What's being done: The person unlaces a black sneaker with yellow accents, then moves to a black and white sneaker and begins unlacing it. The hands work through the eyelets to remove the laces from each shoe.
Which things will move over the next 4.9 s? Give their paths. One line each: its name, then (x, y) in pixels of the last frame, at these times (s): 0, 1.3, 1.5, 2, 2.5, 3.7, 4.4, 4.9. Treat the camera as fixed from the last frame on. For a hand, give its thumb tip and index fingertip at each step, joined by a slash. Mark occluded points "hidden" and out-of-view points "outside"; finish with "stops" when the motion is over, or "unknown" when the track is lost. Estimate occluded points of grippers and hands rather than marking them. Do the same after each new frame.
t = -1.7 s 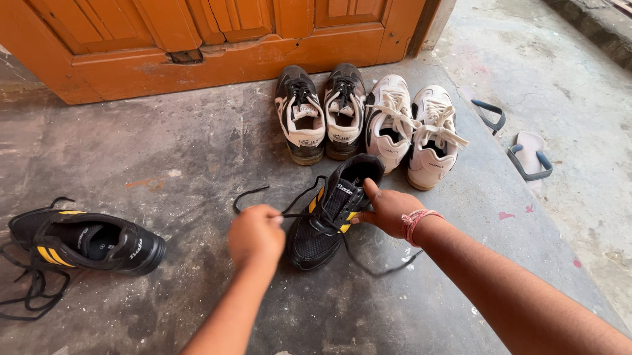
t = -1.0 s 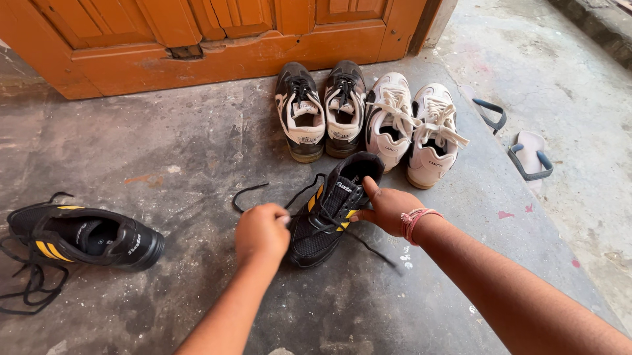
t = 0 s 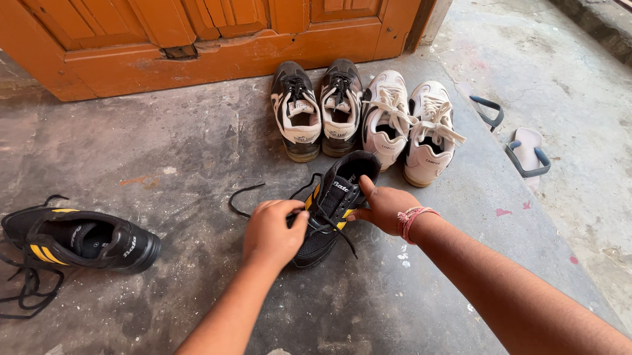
black shoelace: (304, 213) (281, 219) (292, 204) (233, 209) (249, 215) (255, 215) (265, 216) (255, 232)
left hand: (303, 212)/(299, 206) (272, 214)/(271, 218) (288, 207)/(290, 204) (212, 202)/(203, 191) (323, 223)/(320, 225) (289, 242)/(283, 239) (286, 236)/(282, 239) (336, 224)/(325, 227)

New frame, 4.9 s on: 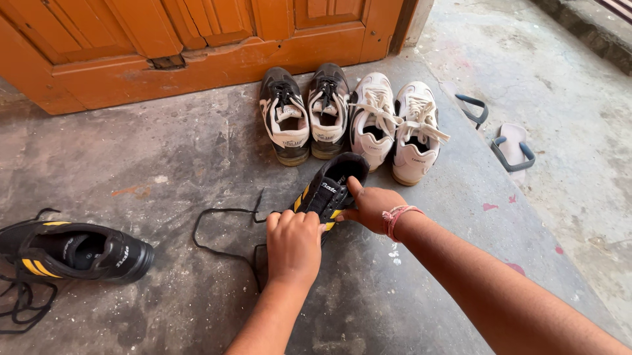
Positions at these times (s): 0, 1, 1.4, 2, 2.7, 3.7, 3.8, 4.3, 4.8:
black sneaker with yellow stripes: (321, 203) (320, 204) (321, 204) (317, 209) (316, 210) (313, 200) (313, 198) (311, 197) (307, 201)
black shoelace: (247, 237) (239, 249) (235, 252) (233, 255) (241, 254) (231, 254) (229, 249) stops
left hand: (327, 226)/(316, 229) (304, 240)/(297, 244) (323, 250)/(302, 233) (298, 249)/(292, 251) (313, 244)/(303, 247) (292, 214)/(292, 219) (295, 215)/(299, 215) (294, 226)/(287, 219) (294, 228)/(298, 203)
right hand: (338, 219)/(354, 191) (337, 220)/(354, 192) (338, 220)/(354, 193) (337, 220)/(354, 192) (332, 224)/(350, 195) (323, 217)/(346, 206) (320, 214)/(345, 205) (308, 223)/(310, 205) (305, 223)/(309, 212)

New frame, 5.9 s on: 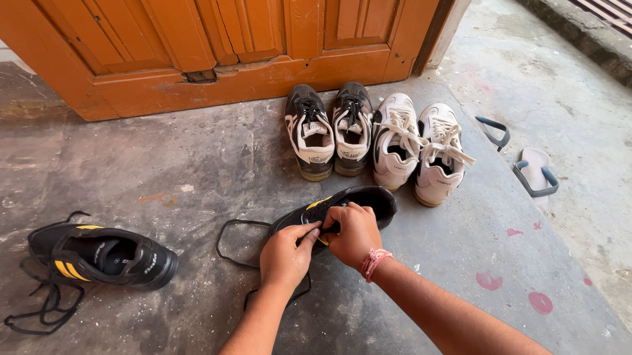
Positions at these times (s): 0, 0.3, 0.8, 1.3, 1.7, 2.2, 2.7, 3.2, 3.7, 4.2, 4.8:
black sneaker with yellow stripes: (328, 218) (328, 216) (330, 216) (332, 215) (329, 218) (328, 212) (304, 202) (279, 217) (276, 239) (261, 238) (205, 282)
black shoelace: (253, 266) (255, 267) (257, 266) (261, 267) (265, 271) (237, 255) (238, 187) (239, 159) (256, 192) (242, 224) hidden
left hand: (316, 231)/(317, 223) (312, 226)/(309, 225) (311, 233)/(306, 236) (289, 225)/(291, 230) (295, 294)/(260, 226) (248, 256)/(252, 242) (234, 151)/(236, 149) (240, 133)/(242, 131) (255, 183)/(256, 180) (245, 194)/(239, 184) (244, 204)/(236, 186)
right hand: (324, 235)/(329, 230) (322, 238)/(324, 228) (322, 238)/(322, 221) (320, 236)/(329, 226) (354, 232)/(359, 208) (366, 234)/(370, 223) (322, 221)/(335, 207) (297, 231)/(309, 217) (300, 265)/(306, 256) (285, 259)/(281, 252) (309, 229)/(307, 222)

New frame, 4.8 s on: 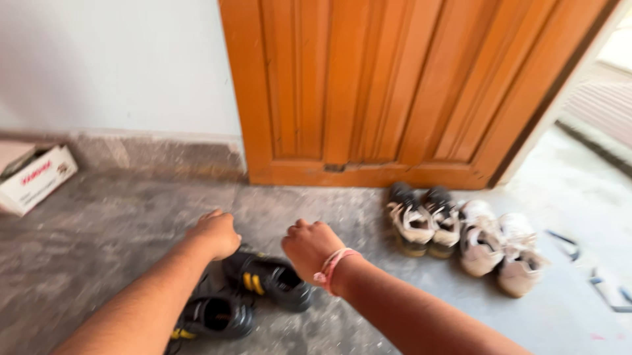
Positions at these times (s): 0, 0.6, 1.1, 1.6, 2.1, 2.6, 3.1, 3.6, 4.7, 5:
black and white sneaker: (409, 219) (409, 219) (409, 219) (262, 215) (269, 204) (309, 228) (326, 220) (320, 202) (332, 238) (330, 233)
left hand: (237, 237)/(228, 219) (293, 199)/(283, 182) (292, 207)/(283, 188) (263, 248)/(271, 231) (286, 257)/(293, 232) (330, 295)/(344, 266) (326, 230)/(332, 213) (319, 206)/(324, 204) (336, 185)/(333, 182) (342, 203)/(336, 204)
right hand: (301, 258)/(299, 251) (335, 220)/(331, 214) (348, 218)/(343, 205) (350, 241)/(344, 235) (349, 251)/(330, 236) (344, 243)/(351, 231) (348, 233)/(351, 208) (341, 227)/(338, 186) (358, 251)/(347, 209) (361, 252)/(348, 208)

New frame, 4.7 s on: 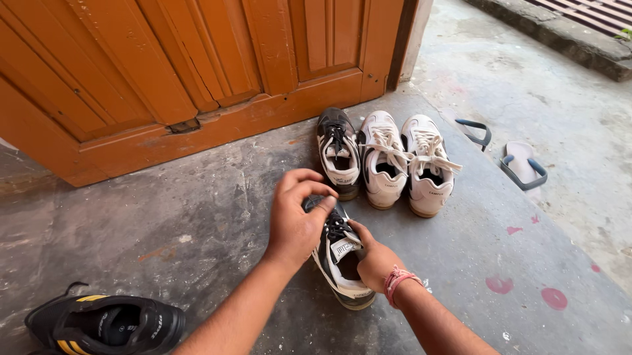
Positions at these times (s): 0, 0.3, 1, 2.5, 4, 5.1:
black and white sneaker: (339, 251) (335, 246) (335, 247) (311, 257) (327, 255) (324, 250)
left hand: (333, 200)/(329, 197) (343, 217)/(337, 217) (319, 246)/(338, 216) (311, 218)/(308, 230) (314, 222)/(316, 216) (333, 248)/(327, 238)
right hand: (366, 263)/(351, 220) (369, 265)/(351, 219) (361, 248)/(339, 219) (334, 259)/(347, 225) stops

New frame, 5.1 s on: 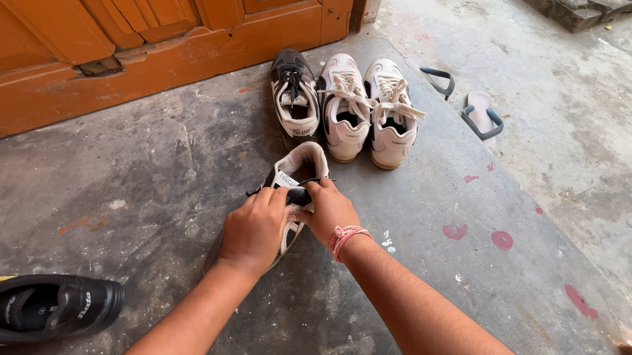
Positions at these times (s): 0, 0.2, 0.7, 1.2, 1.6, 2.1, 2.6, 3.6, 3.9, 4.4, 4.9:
left hand: (289, 207)/(282, 197) (280, 206)/(279, 205) (279, 215)/(272, 206) (264, 223)/(266, 219) (283, 229)/(287, 232) (250, 205)/(251, 190) (283, 153)/(294, 144) (273, 194)/(266, 199) (273, 189)/(263, 194) (270, 199)/(261, 204) (266, 187)/(264, 185)

